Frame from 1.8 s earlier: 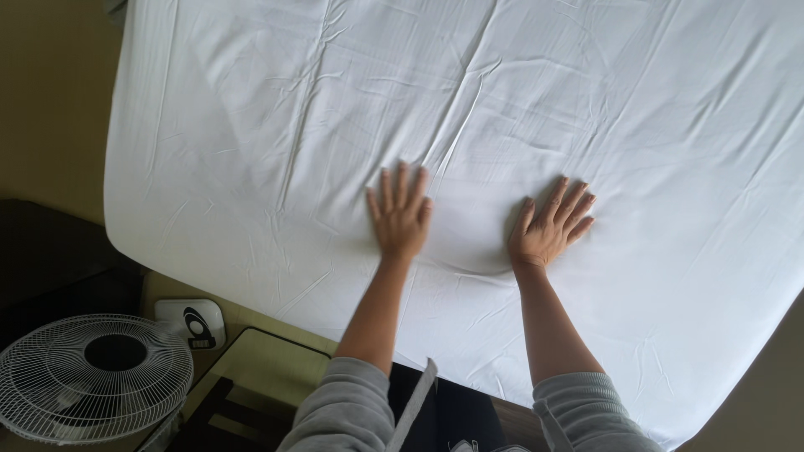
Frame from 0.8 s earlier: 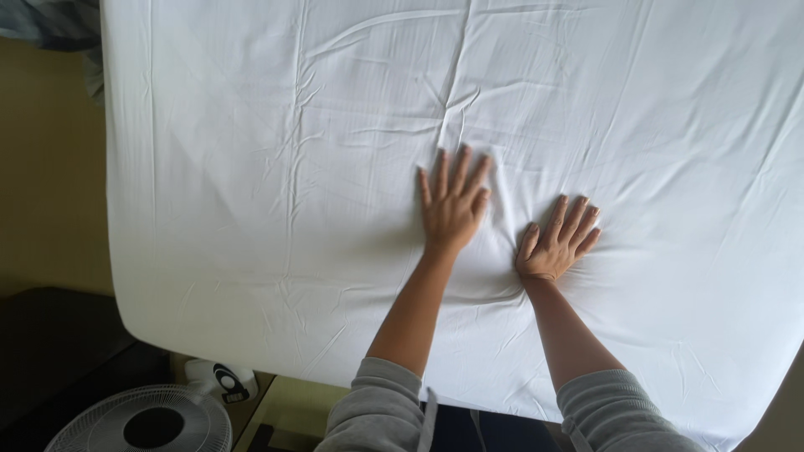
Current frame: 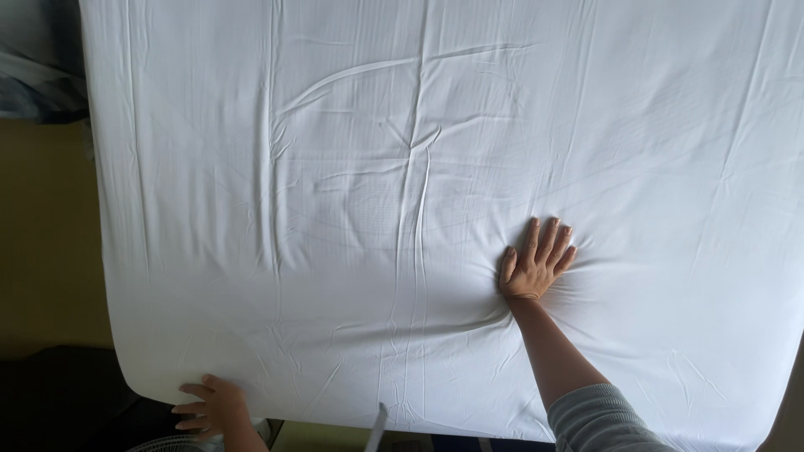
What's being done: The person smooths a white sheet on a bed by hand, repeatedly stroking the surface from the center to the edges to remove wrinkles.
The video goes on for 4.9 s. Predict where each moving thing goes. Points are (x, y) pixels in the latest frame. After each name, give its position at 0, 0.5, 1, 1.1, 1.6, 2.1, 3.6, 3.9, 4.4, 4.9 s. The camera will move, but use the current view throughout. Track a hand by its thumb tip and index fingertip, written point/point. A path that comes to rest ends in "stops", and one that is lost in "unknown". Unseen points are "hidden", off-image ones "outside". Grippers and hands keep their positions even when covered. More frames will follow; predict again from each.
white bed sheet: (440, 207) (451, 206) (455, 209) (455, 206) (471, 216) (472, 228) (472, 222) (503, 225) (530, 210) (542, 200)
left hand: (202, 374)/(175, 388) (493, 235)/(499, 204) (267, 290)/(251, 275) (249, 341)/(237, 336) (472, 271)/(456, 244) (475, 273)/(460, 243) (472, 273)/(454, 241) (458, 280)/(446, 256) (497, 280)/(464, 276) (502, 279)/(468, 275)
right hand: (514, 256)/(540, 227) (515, 254)/(543, 223) (513, 254)/(539, 224) (513, 254)/(539, 224) (514, 256)/(541, 225) (616, 268)/(656, 236) (469, 286)/(456, 252) (636, 154)/(660, 107) (756, 102)/(798, 49) (758, 101)/(796, 50)

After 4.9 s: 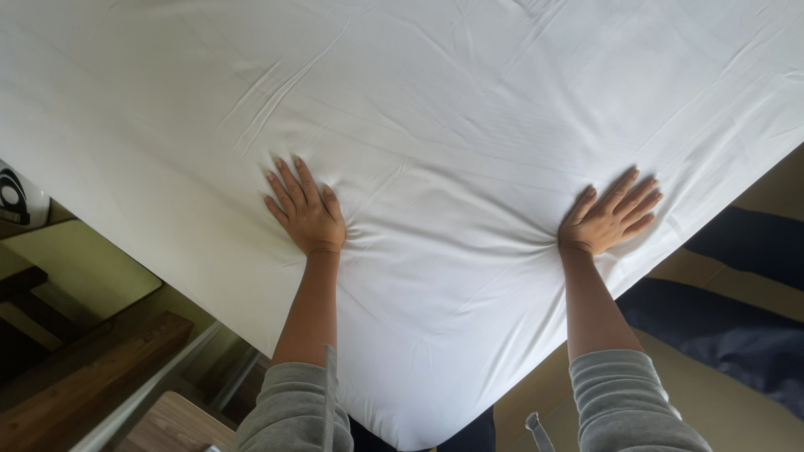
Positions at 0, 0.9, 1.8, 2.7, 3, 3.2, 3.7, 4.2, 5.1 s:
white bed sheet: (402, 144) (431, 177) (433, 197) (478, 129) (483, 104) (489, 95) (470, 73) (467, 68) (512, 20)
left hand: (323, 190)/(296, 162) (328, 247)/(306, 224) (316, 282)/(296, 260) (392, 245)/(371, 221) (384, 229)/(356, 219) (495, 125)/(480, 95) (504, 95)/(493, 63) (504, 97)/(493, 65) (501, 107)/(481, 78)
right hand: (599, 190)/(646, 172) (561, 134)/(577, 92) (613, 218)/(638, 183) (657, 117)/(674, 76) (769, 56)/outside (561, 129)/(569, 89) outside outside outside

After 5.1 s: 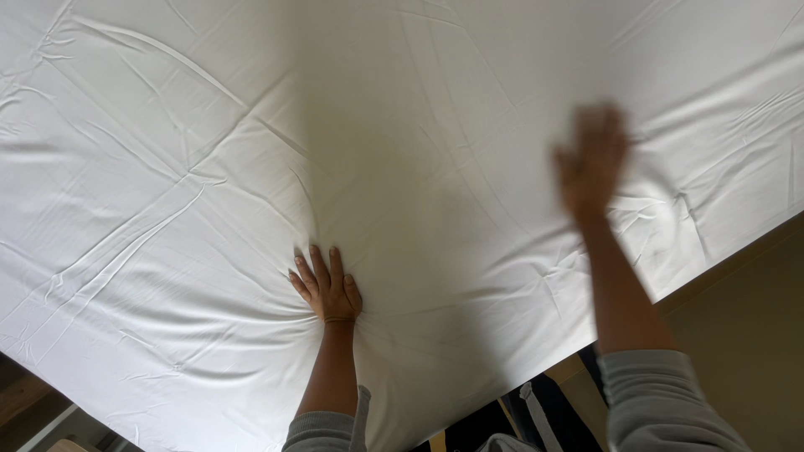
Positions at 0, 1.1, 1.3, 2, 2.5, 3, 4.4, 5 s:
white bed sheet: (371, 195) (376, 174) (376, 173) (378, 192) (375, 196) (349, 191) (274, 310) (231, 303)
left hand: (348, 279)/(334, 249) (344, 279)/(331, 252) (344, 278)/(331, 250) (348, 278)/(332, 248) (348, 278)/(332, 248) (345, 277)/(331, 246) (172, 390)/(137, 381) (177, 399)/(151, 383)
right hand: (551, 156)/(580, 114) (701, 65)/(754, 36) (637, 115)/(683, 88) (672, 191)/(716, 162) (467, 315)/(473, 285) (523, 241)/(566, 217) (353, 303)/(360, 273) (228, 427)/(212, 407)

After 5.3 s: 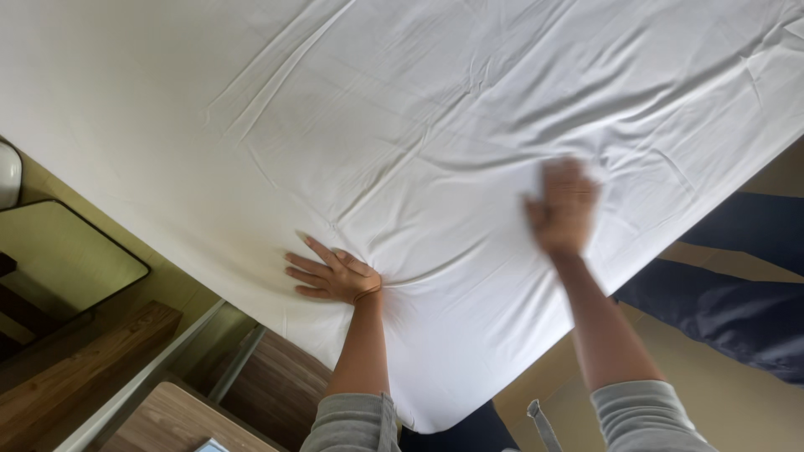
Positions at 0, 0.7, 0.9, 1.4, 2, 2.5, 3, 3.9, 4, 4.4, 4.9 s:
white bed sheet: (402, 151) (418, 160) (409, 157) (389, 138) (361, 127) (345, 98) (329, 70) (262, 67) (259, 61) (249, 68) (209, 33)
left hand: (337, 261)/(306, 245) (343, 257)/(307, 245) (338, 258)/(305, 248) (424, 226)/(427, 194) (110, 109)/(68, 83) (276, 146)/(255, 105) (279, 151)/(270, 113) (86, 17)/outside (241, 98)/(235, 52) (205, 72)/(209, 30) (18, 17)/outside
right hand: (526, 208)/(544, 174) (427, 144)/(446, 102) (611, 166)/(653, 148) (448, 193)/(484, 169) (439, 192)/(469, 165) (437, 190)/(469, 161) (367, 114)/(399, 83) (353, 92)/(391, 70) (350, 90)/(388, 65) (348, 93)/(387, 68) (340, 82)/(383, 59)

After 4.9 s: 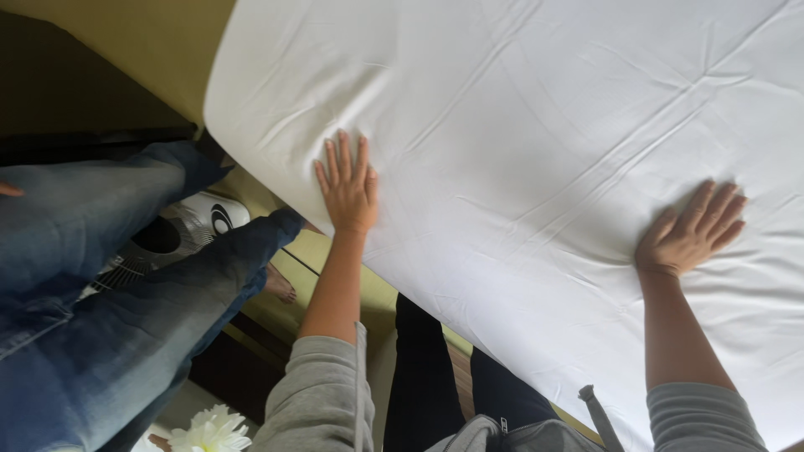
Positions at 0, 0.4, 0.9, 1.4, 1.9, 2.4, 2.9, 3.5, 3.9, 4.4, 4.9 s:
white bed sheet: (534, 169) (550, 163) (573, 151) (546, 122) (553, 116) (549, 68) (526, 42) (522, 13) (564, 8) outside outside
left hand: (375, 174)/(363, 139) (371, 176)/(361, 141) (371, 174)/(361, 137) (307, 126)/(299, 89) (296, 95)/(277, 60) (459, 61)/(491, 37) outside outside outside outside outside
right hand: (676, 211)/(718, 182) (676, 210)/(718, 181) (677, 209)/(718, 179) (537, 150)/(580, 123) (496, 141)/(535, 111) (496, 130)/(536, 101) (500, 107)/(543, 77) (389, 41)/(450, 84) (353, 59)/(452, 87) (357, 70)/(453, 87) (358, 67)/(449, 100)

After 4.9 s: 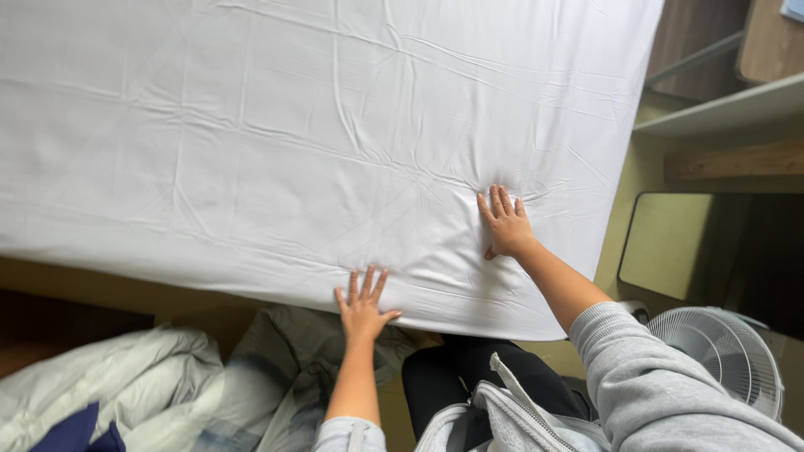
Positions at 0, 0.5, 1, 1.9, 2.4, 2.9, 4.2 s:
white bed sheet: (333, 151) (327, 121) (323, 106) (296, 130) (252, 122) (237, 103) (234, 101)
left hand: (401, 319)/(388, 276) (296, 279)/(285, 219) (436, 232)/(448, 210) (244, 203)/(223, 183) (152, 167)/(133, 143) (138, 142)/(109, 128) (266, 148)/(254, 119)
right hand: (489, 268)/(479, 202) (482, 266)/(481, 192) (438, 219)/(481, 187) (357, 159)/(382, 132) (311, 128)/(328, 100) (307, 119)/(325, 91) (314, 129)/(334, 101)

